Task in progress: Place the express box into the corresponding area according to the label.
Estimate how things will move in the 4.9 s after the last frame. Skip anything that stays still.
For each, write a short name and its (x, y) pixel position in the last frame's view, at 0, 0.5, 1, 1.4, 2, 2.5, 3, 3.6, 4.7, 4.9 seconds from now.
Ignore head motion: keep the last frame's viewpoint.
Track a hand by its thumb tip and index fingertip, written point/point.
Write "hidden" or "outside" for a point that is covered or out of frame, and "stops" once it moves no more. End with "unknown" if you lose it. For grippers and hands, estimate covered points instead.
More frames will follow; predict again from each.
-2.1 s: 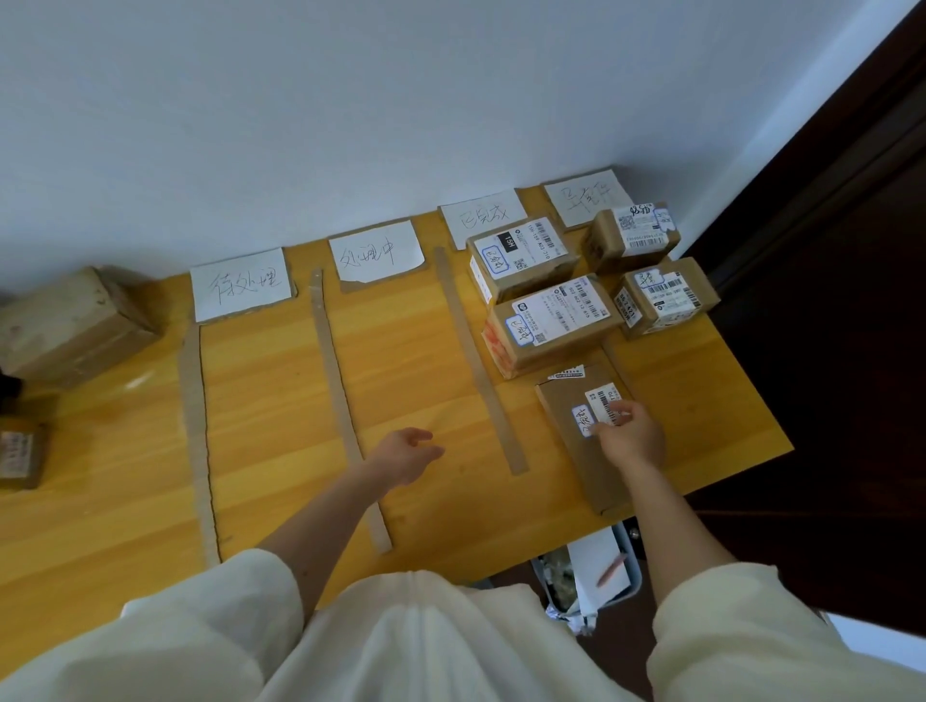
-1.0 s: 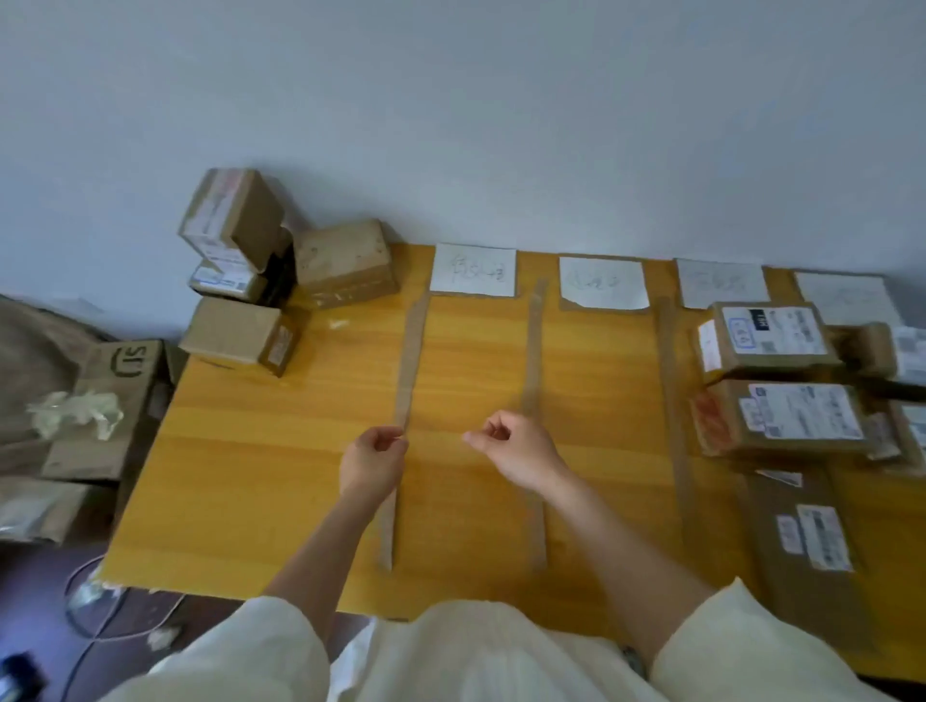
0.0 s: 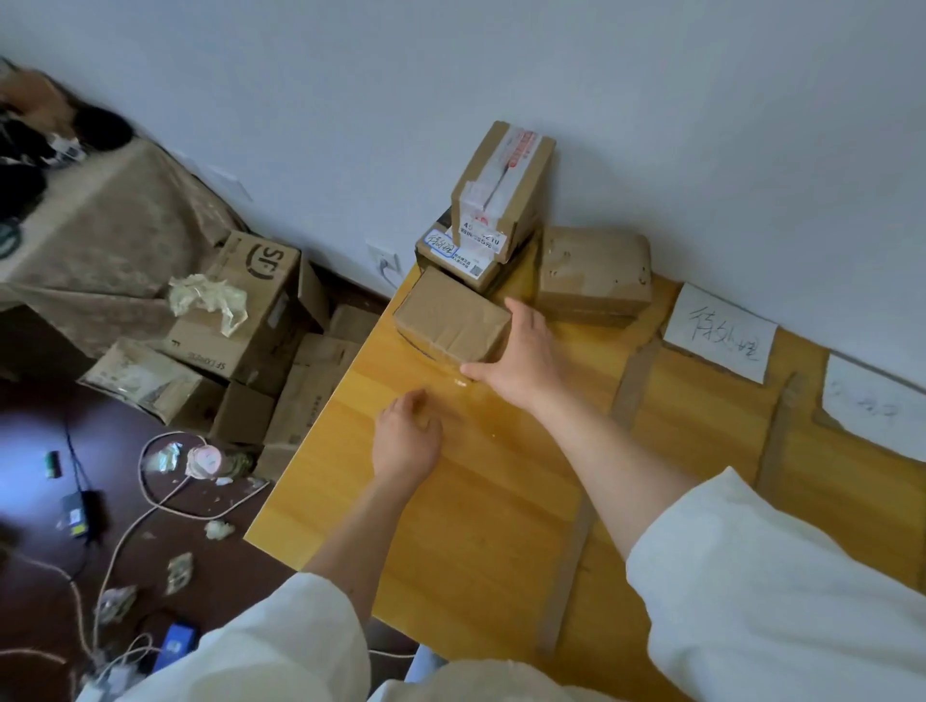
small cardboard box with yellowish tape: (451, 323) (451, 327) (519, 336) (636, 386) (731, 472) (731, 507) (728, 523) (763, 513) (908, 508) (911, 494)
left hand: (433, 417)/(422, 390) (427, 416)/(422, 389) (462, 428)/(446, 402) (554, 414)/(546, 396) (695, 464)/(720, 455) (712, 479)/(712, 483) (715, 506)/(696, 489) (747, 562)/(732, 530) (703, 523)/(699, 480) (699, 523)/(693, 480)
right hand: (460, 367)/(511, 298) (449, 378)/(503, 312) (529, 395)/(589, 338) (667, 485)/(748, 404) outside/(917, 506) (894, 550)/(897, 532) (842, 564)/(828, 554) (835, 564)/(785, 548) outside/(884, 528) outside/(878, 505)

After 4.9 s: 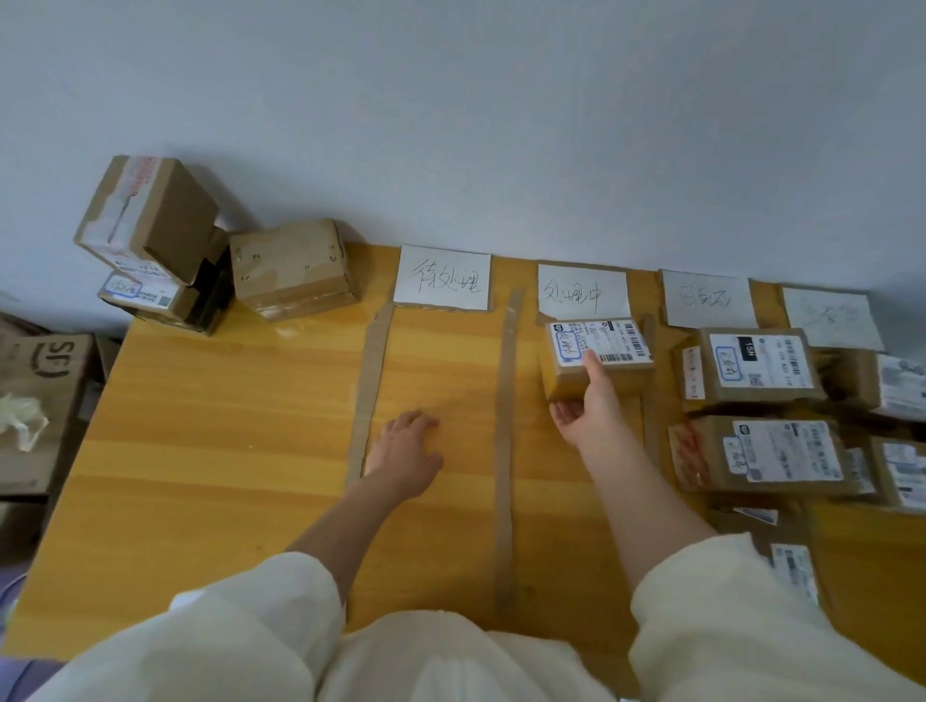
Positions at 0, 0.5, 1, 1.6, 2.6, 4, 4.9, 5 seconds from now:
wide brown cardboard box: (294, 268) (294, 268) (294, 268) (292, 267) (295, 265) (410, 410) (411, 416) (417, 418)
left hand: (440, 450)/(436, 415) (443, 455)/(438, 421) (403, 419)/(396, 389) (265, 408)/(242, 372) (268, 413)/(241, 371) (352, 491)/(339, 384) (309, 401)/(327, 394) (308, 400)/(331, 395)
right hand: (579, 349)/(575, 376) (583, 360)/(578, 375) (460, 370)/(457, 370) (298, 276)/(341, 251) (275, 311)/(288, 213) (445, 386)/(455, 408) (447, 416)/(464, 395) (453, 418)/(467, 400)

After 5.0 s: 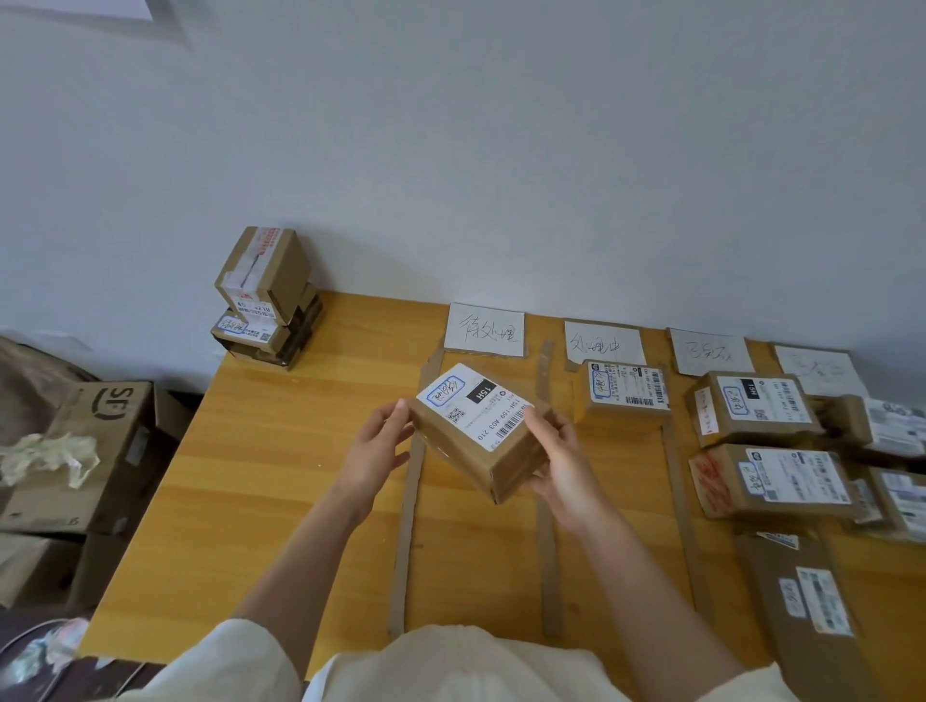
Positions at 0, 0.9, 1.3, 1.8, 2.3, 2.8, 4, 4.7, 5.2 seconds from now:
wide brown cardboard box: (480, 430) (467, 418) (469, 419) (476, 430) (489, 371) stops
cardboard box with white and red tape: (263, 272) (263, 272) (263, 272) (263, 272) (263, 272) (263, 272) (257, 265) (290, 353) (285, 370)
cardboard box with black tape: (266, 331) (266, 331) (266, 331) (266, 331) (266, 331) (266, 331) (259, 332) (300, 423) (302, 447)
left hand: (406, 402)/(417, 404) (451, 413)/(434, 412) (450, 413)/(440, 416) (412, 407)/(409, 420) (360, 443)/(344, 420) (356, 440)/(340, 420) (282, 340)/(215, 312) (329, 432)/(248, 409) (331, 467)/(244, 446)
right hand: (523, 415)/(525, 412) (513, 402)/(532, 392) (509, 412)/(506, 414) (491, 429)/(490, 447) (479, 365)/(484, 393) (474, 369)/(479, 389) (246, 273)/(262, 297) (296, 366)/(295, 375) (228, 400)/(315, 337)

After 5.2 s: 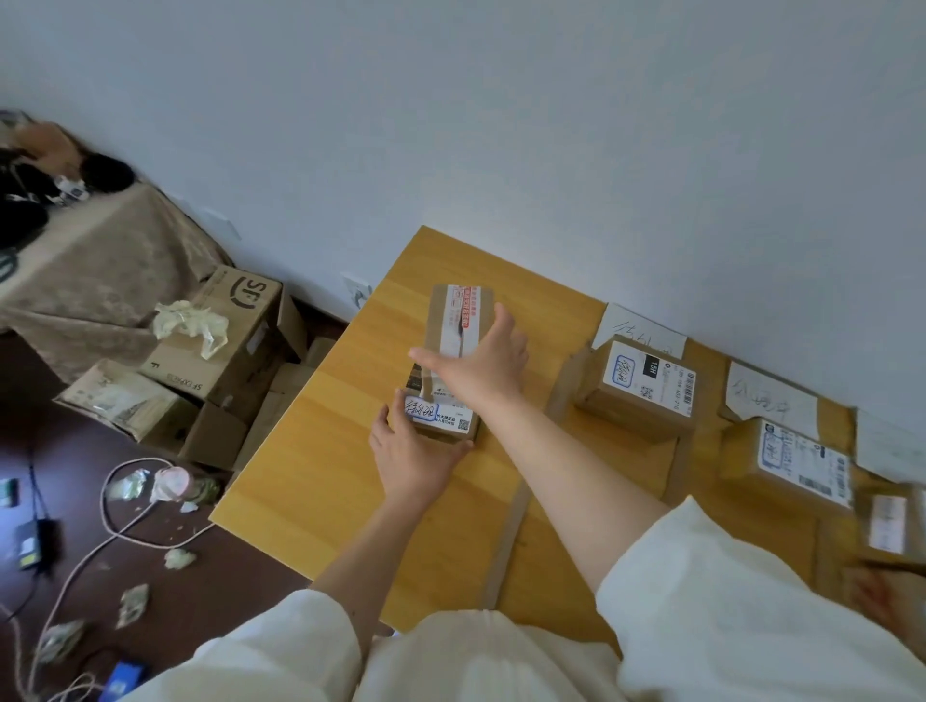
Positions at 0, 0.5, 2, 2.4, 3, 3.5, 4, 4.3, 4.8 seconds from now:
cardboard box with white and red tape: (459, 330) (488, 338) (587, 433) (627, 476) (782, 567) stops
cardboard box with black tape: (440, 407) (445, 388) stops
left hand: (473, 441)/(394, 390) (432, 421)/(390, 390) (578, 414)/(552, 393) (615, 445)/(596, 423) (631, 502)/(622, 486) (621, 502)/(612, 488) (499, 449)/(507, 448) (400, 434)/(381, 418) (412, 401)/(405, 387)
right hand: (413, 349)/(500, 306) (492, 358)/(515, 344) (630, 447)/(591, 450) (665, 484)/(623, 485) (796, 564)/(767, 573) (815, 579)/(797, 582) (633, 464)/(646, 445) (502, 430)/(506, 423) (467, 406)/(469, 408)

